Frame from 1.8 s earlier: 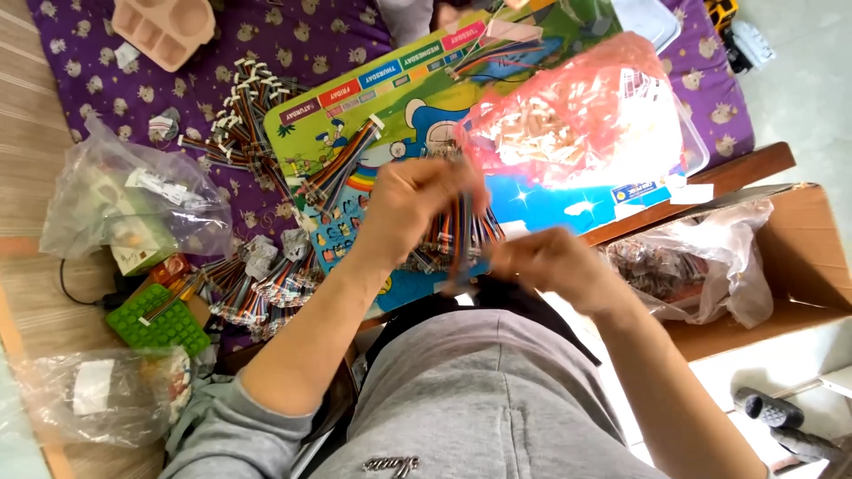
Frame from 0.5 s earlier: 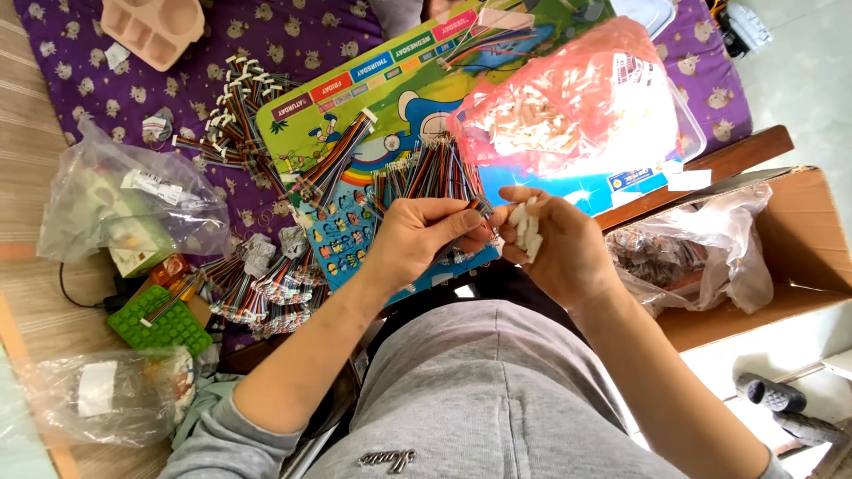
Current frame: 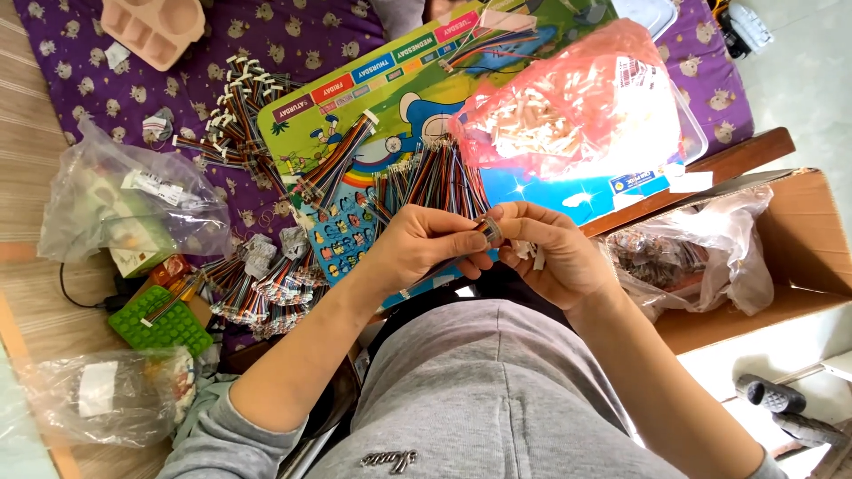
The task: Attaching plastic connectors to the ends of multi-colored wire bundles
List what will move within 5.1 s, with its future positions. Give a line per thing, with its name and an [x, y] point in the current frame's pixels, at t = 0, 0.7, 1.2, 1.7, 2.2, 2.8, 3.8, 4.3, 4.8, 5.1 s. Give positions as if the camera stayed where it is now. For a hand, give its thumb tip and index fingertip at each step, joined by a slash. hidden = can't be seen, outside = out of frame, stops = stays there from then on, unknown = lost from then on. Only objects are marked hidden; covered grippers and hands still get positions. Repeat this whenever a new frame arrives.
multi-colored wire bundle: [437, 267] [434, 262] [421, 258] [424, 256] [426, 259] [445, 254] [456, 238] [440, 254] [320, 198] [344, 160]
handful of white plastic connectors: [527, 250] [541, 262] [548, 262] [548, 262] [542, 235] [535, 250] hidden hidden hidden hidden
small white plastic connector: [491, 229] [489, 230] [496, 240] [493, 239] [491, 235] [491, 243] [477, 231] [472, 248] [431, 195] [409, 166]
left hand: [486, 242]/[493, 245] [486, 253]/[489, 255] [480, 261]/[480, 261] [478, 258]/[480, 260] [478, 253]/[479, 262] [471, 243]/[477, 264] [474, 250]/[463, 272] [465, 258]/[463, 270] [332, 166]/[337, 163] [349, 212]/[352, 214]
right hand: [500, 229]/[494, 216] [499, 241]/[492, 232] [508, 246]/[497, 231] [503, 241]/[493, 231] [495, 239]/[491, 230] [494, 250]/[496, 243] [475, 239]/[478, 234] [471, 256]/[473, 247] [476, 239]/[475, 241] [482, 238]/[478, 234]

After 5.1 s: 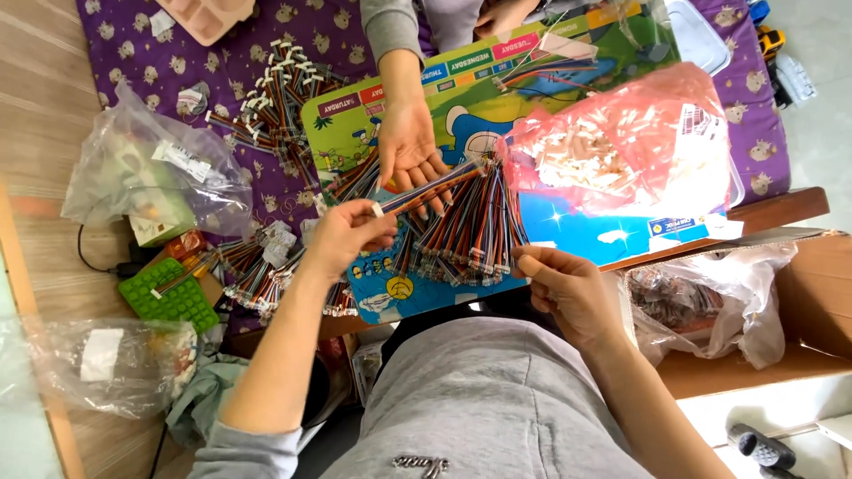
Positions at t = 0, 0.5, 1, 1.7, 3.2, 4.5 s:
multi-colored wire bundle with white connector: [429, 190] [423, 263] [512, 272] [555, 304] [543, 299] [596, 272]
handful of white plastic connectors: hidden hidden [569, 241] [590, 248] [594, 261] hidden
small white plastic connector: [453, 175] [424, 125] stops
left hand: [387, 212]/[388, 214] [446, 204]/[443, 207] [525, 217]/[524, 210] [530, 236]/[546, 232] [571, 239]/[562, 258] [539, 301]/[542, 292]
right hand: [521, 258]/[514, 253] [488, 204]/[481, 211] [552, 207]/[528, 204] [565, 214]/[565, 226] [568, 219]/[565, 232] [621, 197]/[636, 210]

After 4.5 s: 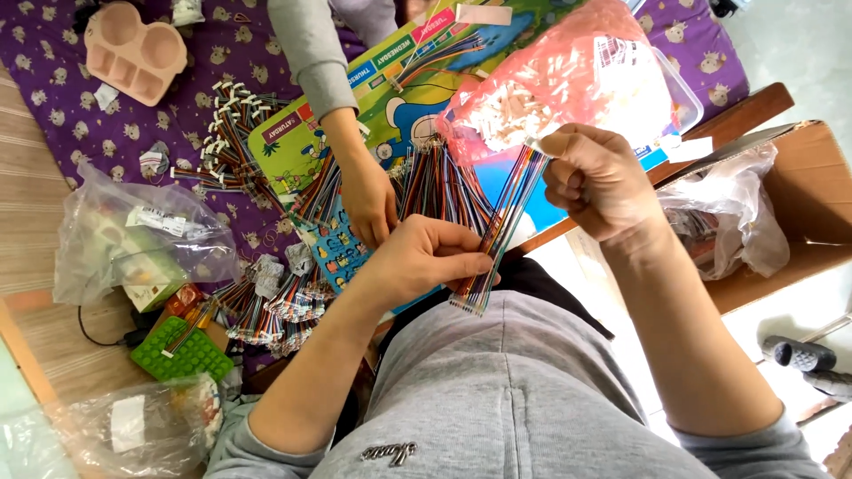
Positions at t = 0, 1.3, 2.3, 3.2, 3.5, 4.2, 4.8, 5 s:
multi-colored wire bundle with white connector: [503, 224] [484, 245] [469, 235] [301, 172] stops
multi-colored wire bundle: hidden hidden hidden [454, 212] [452, 218] [445, 203] [451, 227] [444, 235]
left hand: [492, 266]/[495, 258] [512, 213]/[510, 214] [469, 234]/[472, 220] [452, 242]/[446, 263] [453, 258]/[445, 282] [439, 231]/[418, 256] [453, 253]/[456, 263] [438, 246]/[468, 269]
right hand: [543, 147]/[559, 155] [525, 170]/[542, 187] [517, 162]/[518, 172] [471, 245]/[478, 257] [466, 247]/[466, 259] [451, 230]/[466, 233] [465, 250]/[470, 266] [458, 245]/[470, 272]

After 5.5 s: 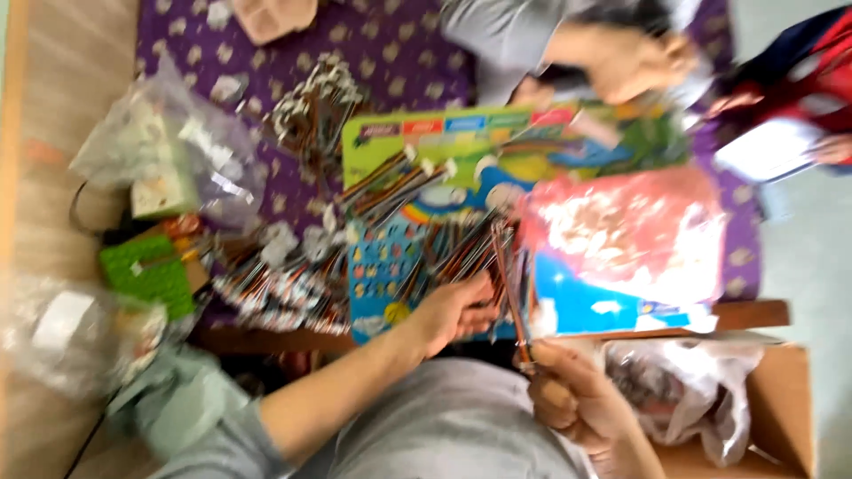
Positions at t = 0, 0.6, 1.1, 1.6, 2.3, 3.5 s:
multi-colored wire bundle: [513, 290] [520, 266] [505, 268] [515, 334] [515, 341] [477, 329]
left hand: [486, 278]/[496, 290] [540, 303]/[535, 307] [516, 232]/[523, 241] [572, 305]/[563, 315] [565, 311]/[569, 311] [549, 329]/[544, 335]
right hand: [535, 348]/[529, 366] [518, 320]/[516, 328] [520, 329]/[518, 335] [573, 270]/[563, 282] [580, 275]/[573, 298] [557, 307]/[551, 291]

